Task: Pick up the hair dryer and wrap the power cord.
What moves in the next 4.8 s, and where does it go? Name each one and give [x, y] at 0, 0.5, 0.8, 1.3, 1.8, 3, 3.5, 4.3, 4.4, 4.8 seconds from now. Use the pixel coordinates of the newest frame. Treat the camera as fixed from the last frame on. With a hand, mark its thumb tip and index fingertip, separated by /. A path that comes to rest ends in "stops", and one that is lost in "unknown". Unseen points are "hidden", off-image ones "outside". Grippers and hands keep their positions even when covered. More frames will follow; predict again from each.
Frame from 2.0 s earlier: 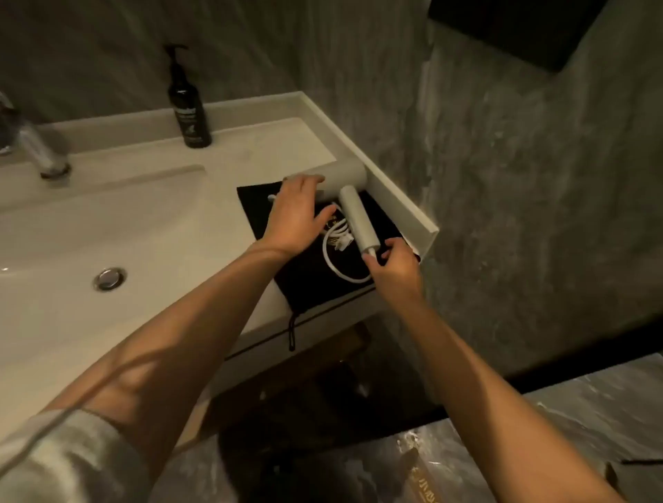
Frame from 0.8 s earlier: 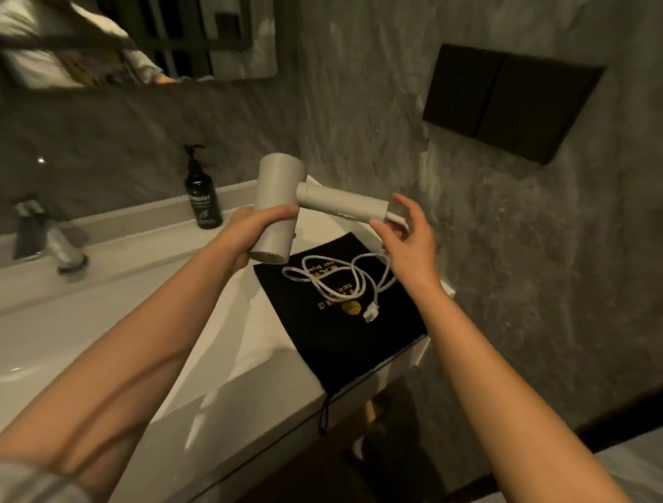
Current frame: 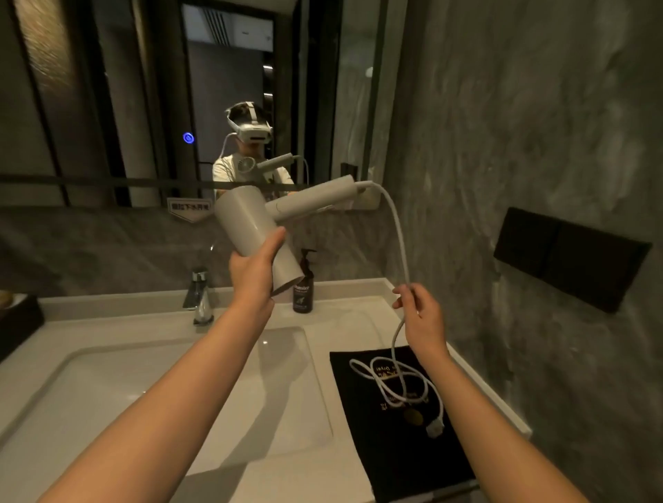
white hair dryer with cord: [267, 218] [209, 197] [236, 201] [258, 220] [263, 199] [266, 212] [252, 216] [271, 201] [265, 195] [252, 199]
left hand: [282, 234]/[254, 245] [234, 218]/[185, 213] [249, 225]/[203, 198] [263, 244]/[253, 229] [280, 218]/[259, 219] [265, 242]/[252, 199] [253, 248]/[248, 222] [280, 224]/[275, 219] [278, 215]/[267, 214] [261, 215]/[217, 195]
right hand: [403, 288]/[392, 294] [338, 253]/[331, 239] [308, 221]/[303, 215] [313, 205]/[306, 210] [312, 219]/[305, 235] [310, 234]/[336, 232] [314, 219]/[306, 220] [306, 217]/[300, 230] [300, 227]/[288, 238] [333, 245]/[320, 241]

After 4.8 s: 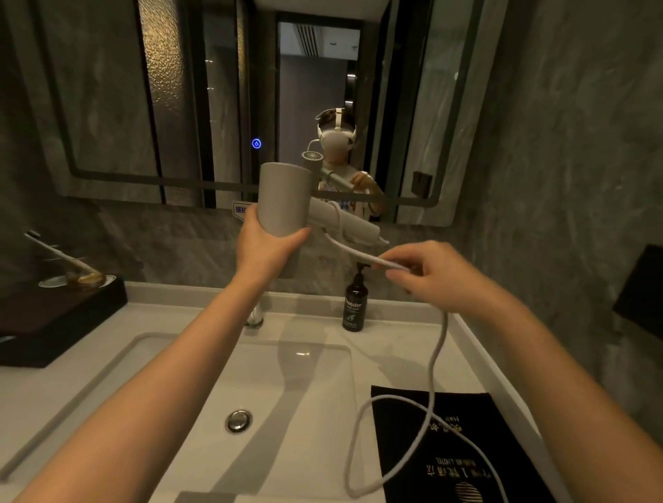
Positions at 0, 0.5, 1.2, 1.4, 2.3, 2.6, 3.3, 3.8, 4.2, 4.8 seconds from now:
white hair dryer with cord: [299, 209] [334, 219] [322, 184] [307, 192] [350, 203] [337, 181] [343, 223] [358, 207] [332, 182] [330, 212]
left hand: [308, 227]/[268, 203] [331, 250]/[319, 202] [338, 205]/[309, 195] [319, 211]/[280, 191] [349, 240]/[346, 214] [351, 205]/[328, 197] [345, 254]/[329, 212] [356, 243]/[356, 218] [344, 204]/[316, 197] [335, 236]/[304, 204]
right hand: [384, 271]/[369, 264] [409, 186]/[412, 178] [372, 253]/[358, 256] [389, 269]/[377, 264] [418, 236]/[406, 233] [395, 256]/[377, 259] [404, 219]/[400, 214] [419, 226]/[418, 244] [399, 259]/[384, 259] [409, 227]/[407, 221]

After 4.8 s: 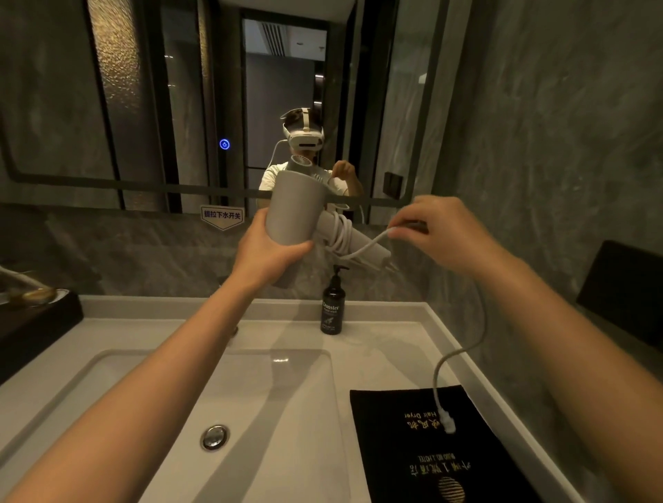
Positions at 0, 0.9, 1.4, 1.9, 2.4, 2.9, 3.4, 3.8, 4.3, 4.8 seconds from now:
white hair dryer with cord: [307, 216] [324, 195] [291, 203] [287, 218] [305, 231] [289, 212] [287, 225] [314, 240] [300, 229] [287, 257]
left hand: [312, 240]/[278, 208] [335, 224]/[324, 215] [304, 222]/[268, 214] [294, 240]/[264, 214] [302, 266]/[304, 246] [302, 233]/[274, 228] [295, 248]/[258, 225] [314, 272]/[305, 242] [312, 253]/[297, 251] [302, 275]/[273, 270]
right hand: [387, 230]/[385, 223] [401, 224]/[387, 235] [376, 271]/[376, 281] [411, 187]/[400, 192] [378, 214]/[368, 220] [354, 265]/[345, 276] [402, 233]/[392, 240] [433, 208]/[428, 214] [401, 267]/[385, 270] [369, 270]/[366, 257]

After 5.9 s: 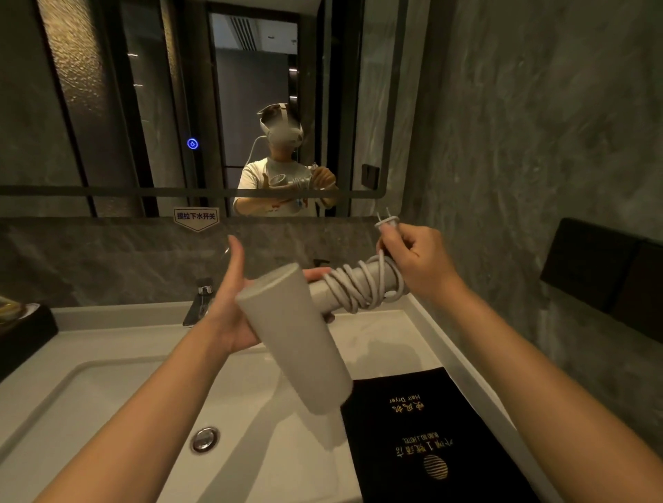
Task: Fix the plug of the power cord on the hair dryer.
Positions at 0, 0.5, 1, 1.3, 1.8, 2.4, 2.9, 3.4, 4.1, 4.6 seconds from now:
white hair dryer with cord: [304, 316] [325, 397] [331, 365] [317, 366] [335, 309] [345, 316] [313, 373] [309, 382] [335, 313] [335, 317]
left hand: [240, 237]/[324, 276] [382, 317]/[390, 337] [372, 289]/[362, 285] [367, 289]/[347, 270] [372, 317]/[341, 245] [376, 323]/[354, 265] [369, 307]/[347, 259] [371, 310]/[348, 267] [356, 319]/[333, 267] [364, 322]/[340, 271]
right hand: [381, 221]/[384, 256] [359, 254]/[367, 283] [386, 231]/[385, 239] [372, 243]/[377, 252] [380, 252]/[383, 242] [381, 267]/[368, 249] [388, 252]/[370, 249] [378, 252]/[370, 233] [369, 266]/[364, 258] [365, 265]/[360, 252]

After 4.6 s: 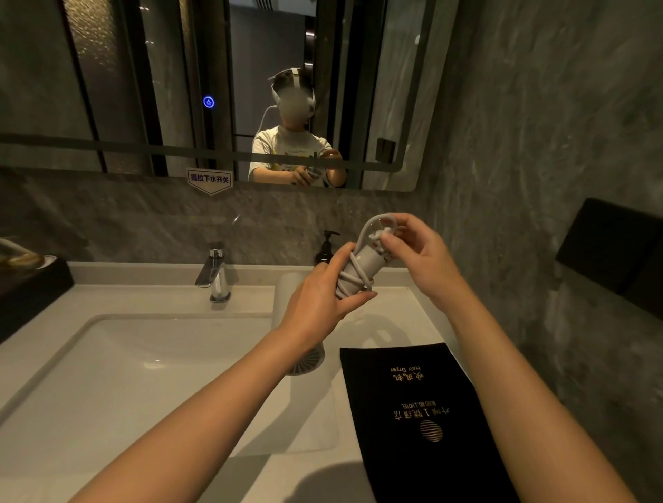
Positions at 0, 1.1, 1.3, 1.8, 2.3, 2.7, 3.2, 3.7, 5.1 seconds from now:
white hair dryer with cord: [348, 282] [346, 277] [313, 342] [343, 269] [338, 282] [336, 287] [309, 350] [314, 354] [310, 347]
left hand: [376, 289]/[355, 239] [371, 282]/[348, 236] [369, 272]/[343, 233] [368, 272]/[342, 227] [353, 288]/[343, 235] [364, 292]/[350, 245] [368, 293]/[352, 252] [368, 296]/[359, 265] [373, 293]/[361, 273]
right hand: [382, 233]/[377, 220] [376, 227]/[373, 214] [379, 221]/[379, 220] [372, 218]/[367, 209] [373, 239]/[370, 234] [371, 245]/[375, 238] [368, 236]/[383, 228] [364, 249]/[364, 240] [380, 241]/[388, 240]

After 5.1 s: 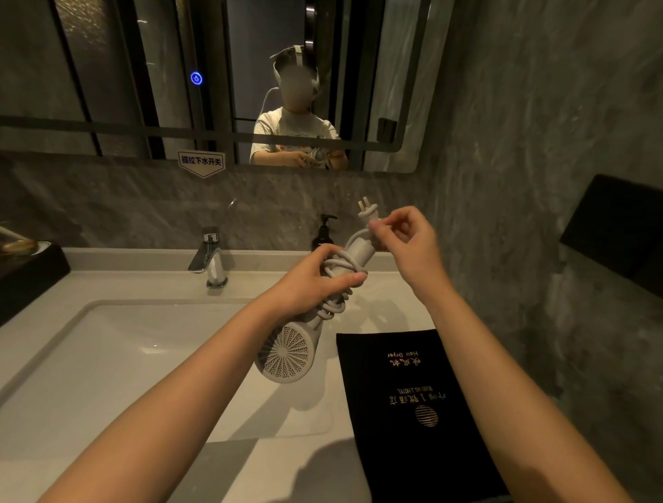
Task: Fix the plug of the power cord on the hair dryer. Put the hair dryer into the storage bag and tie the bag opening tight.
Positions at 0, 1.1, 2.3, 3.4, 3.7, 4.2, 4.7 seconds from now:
white hair dryer with cord: [300, 333] [308, 329] [417, 340] outside outside outside [453, 455]
black drawstring storage bag: [413, 407] [413, 407] [413, 407] [404, 392] [403, 389] [414, 396] [409, 376]
left hand: [365, 277]/[354, 257] [368, 291]/[354, 247] [427, 355]/[410, 305] [419, 501]/[413, 475] [409, 448]/[408, 441] [399, 421]/[400, 410] [412, 408]/[416, 405]
right hand: [373, 222]/[382, 221] [355, 247]/[361, 239] [419, 429]/[449, 401] outside outside outside [465, 502]/outside

